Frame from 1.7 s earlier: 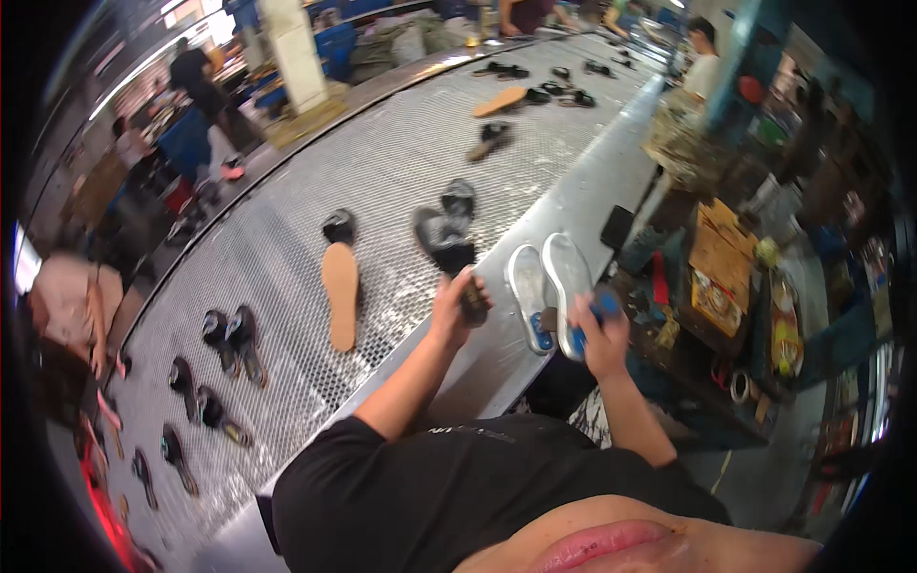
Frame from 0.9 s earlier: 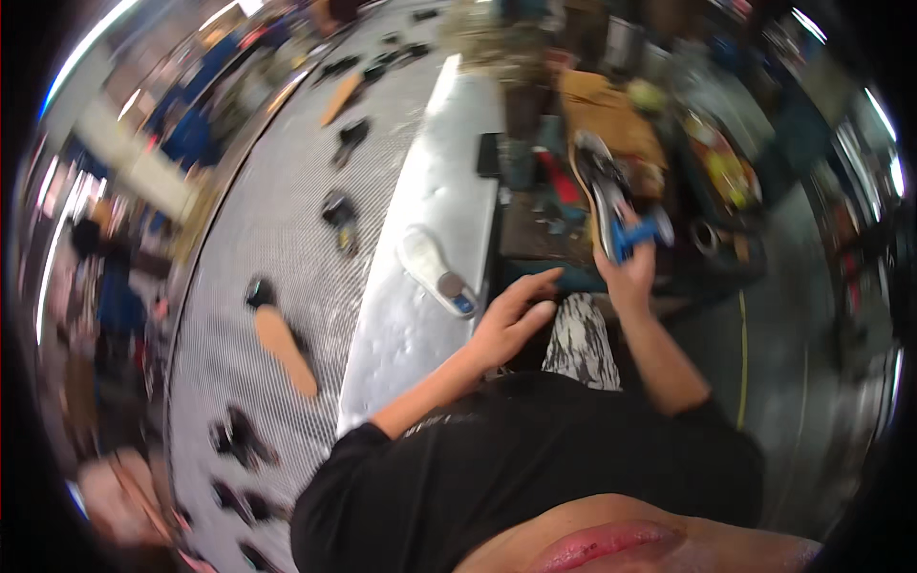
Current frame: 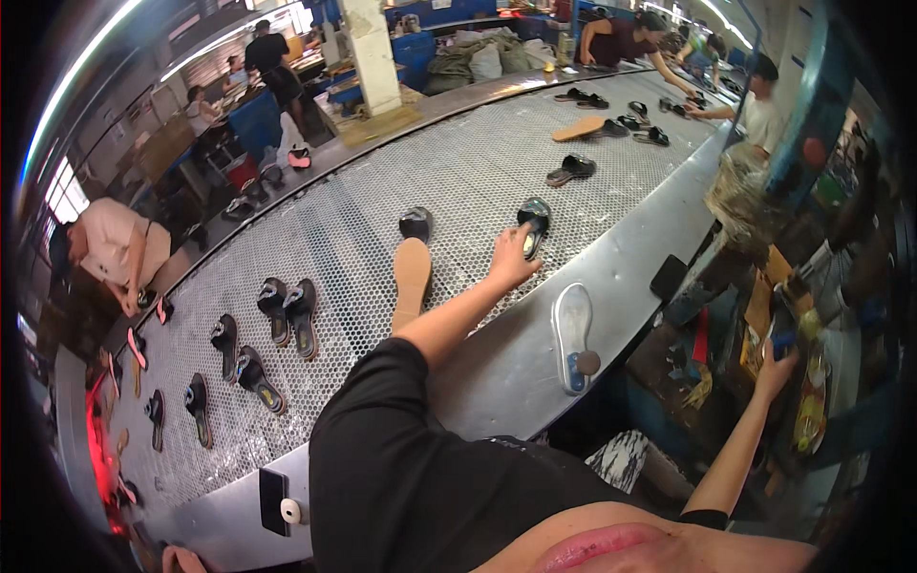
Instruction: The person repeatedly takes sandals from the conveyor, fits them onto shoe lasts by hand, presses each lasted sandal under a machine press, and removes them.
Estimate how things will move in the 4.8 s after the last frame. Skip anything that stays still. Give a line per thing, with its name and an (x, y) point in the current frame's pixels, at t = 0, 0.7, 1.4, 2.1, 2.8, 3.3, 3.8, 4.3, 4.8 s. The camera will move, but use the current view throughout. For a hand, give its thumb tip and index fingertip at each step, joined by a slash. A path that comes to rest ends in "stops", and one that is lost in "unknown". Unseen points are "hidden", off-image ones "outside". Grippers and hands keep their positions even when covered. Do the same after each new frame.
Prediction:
metal shoe last with blue-topped post: (781, 338) (783, 328) (650, 364) (767, 343) (786, 337) (796, 329) (781, 337) (696, 382) (573, 329)
black slide sandal: (782, 318) (786, 308) (593, 126) stops
black slide sandal: (532, 228) (559, 230) (633, 246) (773, 318) (787, 316) (796, 305) (786, 312) (694, 337) (549, 133)
black slide sandal: (415, 225) (415, 225) (415, 225) (415, 225) (415, 225) (415, 225) (457, 189) (609, 374) (602, 278)
left hand: (539, 261)/(526, 227) (538, 253)/(543, 254) (642, 267)/(645, 278) (604, 453)/(624, 438) (601, 381)/(618, 370) (472, 211)/(457, 210) (470, 212)/(449, 193) (579, 414)/(589, 382) (561, 310)/(567, 301)
right hand: (772, 338)/(797, 339) (765, 339)/(788, 343) (637, 424)/(665, 402) (743, 356)/(770, 344) (769, 344)/(796, 348) (785, 340)/(800, 343) (762, 351)/(793, 352) (661, 404)/(699, 390) (539, 373)/(574, 347)

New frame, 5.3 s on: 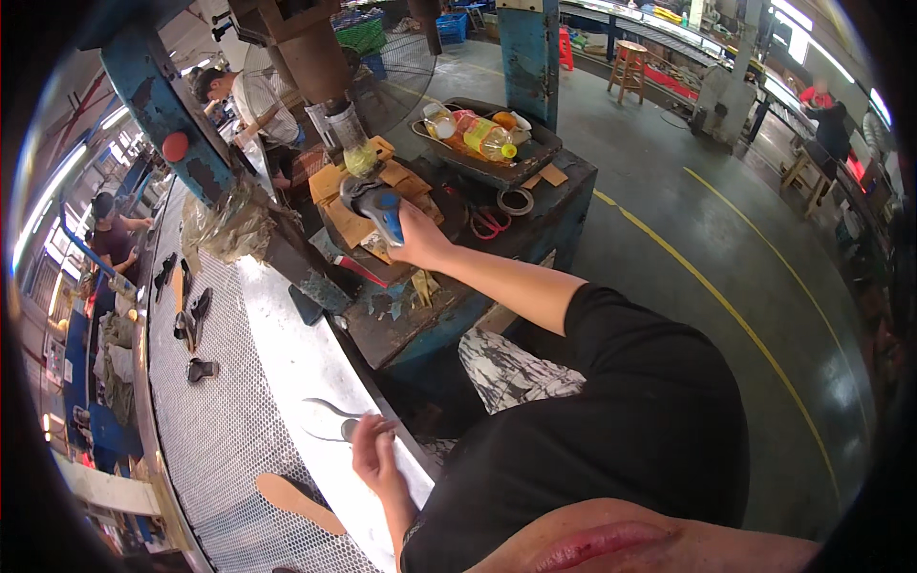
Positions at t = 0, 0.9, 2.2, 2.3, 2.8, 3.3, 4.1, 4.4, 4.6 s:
metal shoe last with blue-topped post: (381, 212) (442, 201) (441, 180) (442, 200) (392, 463) (391, 433) stops
metal shoe last with brown-topped post: (338, 423) (338, 423) (338, 423) (338, 423) (338, 423) (406, 402) (476, 392) (476, 322) (459, 199)
black slide sandal: (365, 196) (423, 181) (420, 165) (421, 179) (232, 426) stops
black slide sandal with tan sole: (299, 503) (312, 478) (384, 549) (392, 562) (375, 519) (409, 509) (458, 472) (466, 409) (451, 205)
left hand: (382, 438)/(370, 415) (330, 488)/(307, 491) (416, 431)/(406, 410) (436, 426)/(425, 403) (404, 445)/(392, 432) (422, 477)/(415, 472) (464, 375)/(462, 362) (491, 378)/(457, 353) (494, 409)/(479, 389)
right hand: (392, 249)/(391, 200) (450, 222)/(457, 175) (450, 174)/(453, 143) (454, 190)/(453, 158) (435, 366)/(414, 340) (446, 410)/(430, 396) (515, 413)/(491, 379) (503, 344)/(496, 298) (469, 235)/(469, 190)

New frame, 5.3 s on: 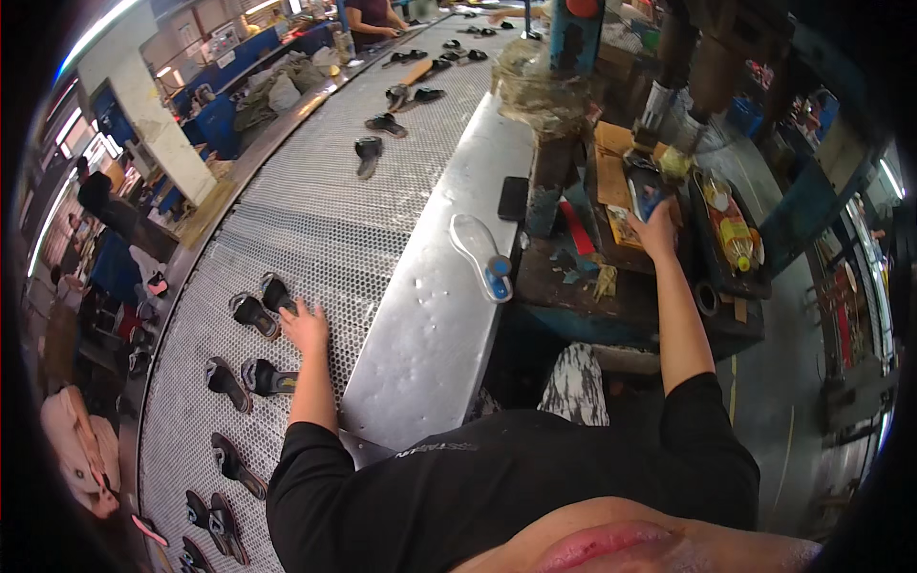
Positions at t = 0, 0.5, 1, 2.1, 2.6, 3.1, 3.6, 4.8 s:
metal shoe last with brown-topped post: (645, 192) (655, 176) (651, 206) (607, 257) (633, 198) (589, 182) (581, 172) (475, 325)
black slide sandal with tan sole: (640, 172) (650, 161) (648, 189) (284, 175) stops
black slide sandal: (281, 298) (359, 269) (399, 279) (600, 222) (634, 177) (584, 164) (575, 158) (279, 208)
black slide sandal with yellow label: (269, 378) (269, 378) (269, 378) (269, 378) (269, 378) (232, 336) (253, 317) (398, 254)
left hand: (317, 307)/(296, 297) (357, 298)/(342, 279) (437, 309)/(417, 280) (535, 330)/(538, 303) (437, 357)/(442, 339) (260, 324)/(246, 319) (266, 351)/(256, 342) (469, 304)/(474, 302)
right hand: (630, 213)/(656, 191) (646, 196)/(665, 187) (627, 226)/(651, 210) (586, 293)/(613, 263) (608, 220)/(640, 199) (566, 200)/(601, 182) (555, 189)/(578, 178) (503, 386)/(512, 354)

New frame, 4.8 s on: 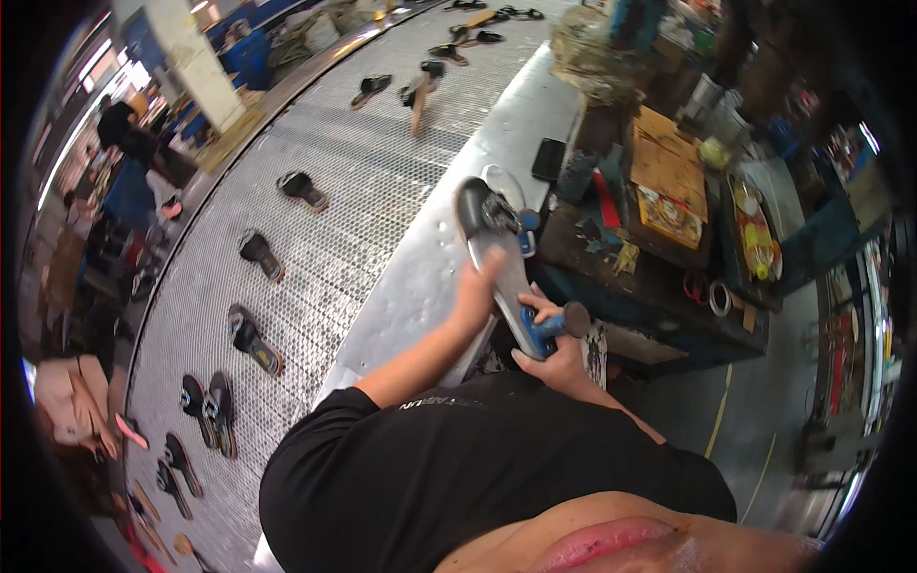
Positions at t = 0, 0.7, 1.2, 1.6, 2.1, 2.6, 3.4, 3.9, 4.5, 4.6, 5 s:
metal shoe last with blue-topped post: (516, 205) (516, 205) (516, 205) (516, 205) (516, 205) (516, 205) (516, 205) (428, 239) (534, 482) (549, 472) (584, 456)
metal shoe last with brown-topped post: (516, 294) (622, 186) (616, 183) (647, 186) (652, 183) (634, 197) (391, 302) (388, 326) stops
black slide sandal with yellow label: (486, 222) (624, 163) (617, 159) (643, 165) (648, 164) (634, 172) (284, 177) stops
black slide sandal: (302, 191) (302, 191) (302, 191) (286, 205) (304, 198) (320, 204) (343, 311) (342, 329) (381, 271) (411, 282) (458, 283)
left hand: (502, 265)/(505, 264) (472, 359)/(483, 348) (335, 277)/(333, 262) (323, 224)/(303, 213) (330, 214)/(314, 216) (323, 221)/(322, 214) (369, 314)/(369, 304) (352, 329)/(356, 307) (364, 256)/(384, 259) (387, 272)/(404, 282) (413, 292)/(429, 278)
right hand: (521, 355)/(538, 324) (604, 206)/(635, 188) (607, 212)/(636, 185) (647, 198)/(674, 185) (644, 197)/(669, 185) (620, 214)/(653, 202) (414, 327)/(413, 292) (404, 244)/(422, 225) (380, 324)/(395, 308) (387, 324)/(407, 297) (420, 346)/(446, 299)

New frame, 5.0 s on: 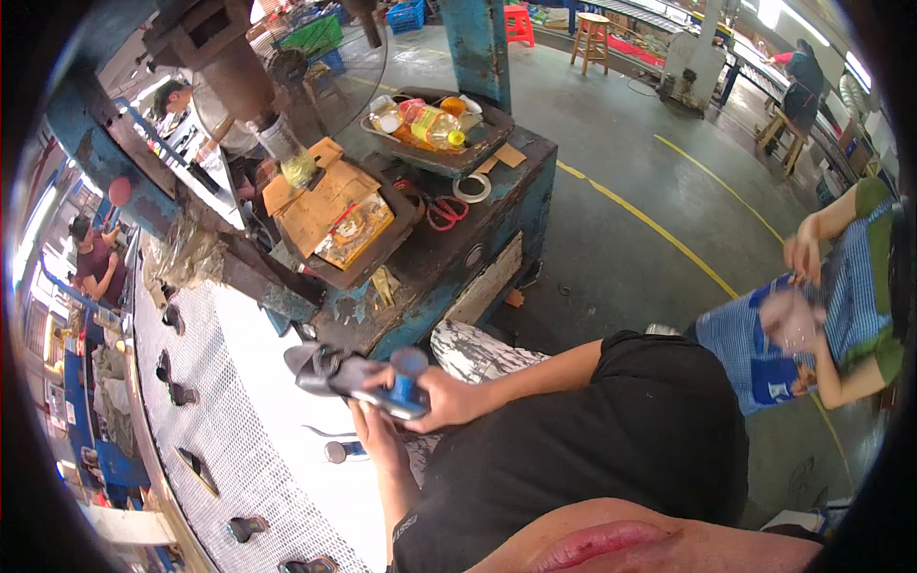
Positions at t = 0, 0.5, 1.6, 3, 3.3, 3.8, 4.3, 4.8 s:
metal shoe last with blue-topped post: (375, 385) (384, 177) (396, 134) (370, 422) (395, 323) (391, 181) (399, 135) (399, 155)
black slide sandal: (330, 371) (367, 167) (373, 131) (223, 429) stops
black slide sandal: (248, 527) (248, 527) (275, 489) (309, 414) (340, 337) (366, 178) (376, 136) (376, 150)
black slide sandal: (311, 558) (311, 558) (311, 558) (311, 558) (311, 558) (311, 558) (311, 558) (311, 503)
left hand: (361, 403)/(359, 383) (481, 375)/(468, 358) (297, 444)/(271, 458) (370, 354)/(369, 352) (442, 353)/(428, 331) (509, 377)/(502, 357) (341, 434)/(319, 434) (352, 474)/(342, 486)
right hand: (406, 424)/(375, 380) (396, 211)/(392, 166) (404, 143)/(413, 128) (461, 384)/(439, 357) (439, 308)/(423, 266) (409, 203)/(412, 162) (405, 137)/(410, 108) (413, 171)/(421, 139)

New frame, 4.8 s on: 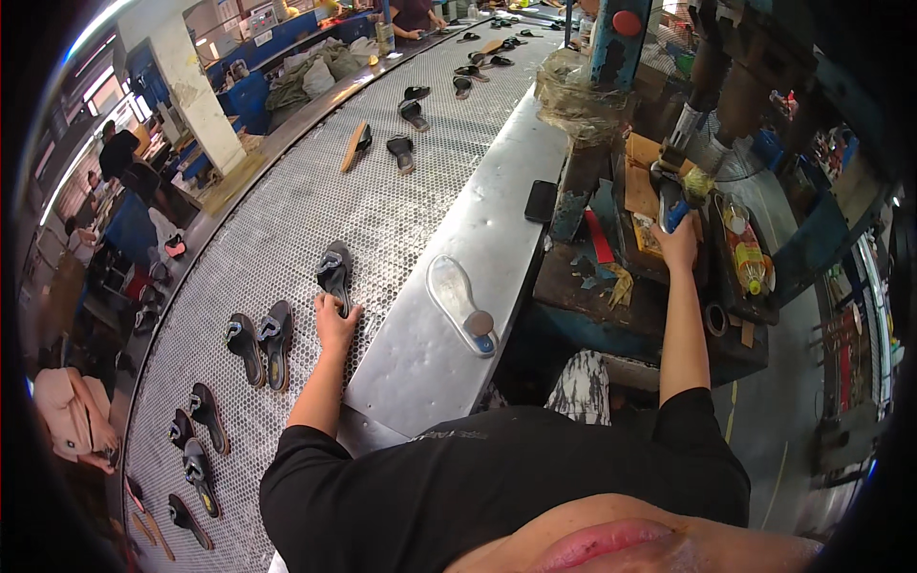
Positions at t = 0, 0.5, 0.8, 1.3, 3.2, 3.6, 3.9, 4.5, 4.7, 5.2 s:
metal shoe last with blue-topped post: (672, 205) (510, 260) (469, 251) stops
metal shoe last with brown-topped post: (461, 305) (461, 305) (461, 305) (482, 373) (628, 195) (632, 175) (636, 177) (628, 187) (622, 182) (618, 212)
black slide sandal: (666, 183) (495, 232) (456, 229) stops
black slide sandal: (335, 276) (342, 270) (341, 278) (344, 314) (626, 171) (650, 171) (662, 176) (669, 188) (666, 184) (679, 214)
black slide sandal: (277, 342) (277, 342) (277, 342) (277, 342) (277, 342) (277, 342) (277, 342) (297, 284) (291, 286) (313, 310)
left hand: (358, 308)/(341, 303) (362, 298)/(333, 278) (346, 304)/(333, 294) (349, 326)/(351, 315) (522, 392)/(535, 377) (507, 380)/(522, 363) (363, 280)/(360, 257) (278, 293)/(264, 272) (272, 309)/(252, 295) (317, 302)/(316, 274)
right hand: (656, 225)/(682, 216) (515, 294)/(531, 260) (489, 333)/(507, 293) (441, 370)/(447, 349) (617, 216)/(648, 201) (610, 189)/(638, 179) (607, 197)/(637, 183) (593, 205)/(626, 190) (585, 199)/(619, 183) (567, 230)/(602, 217)

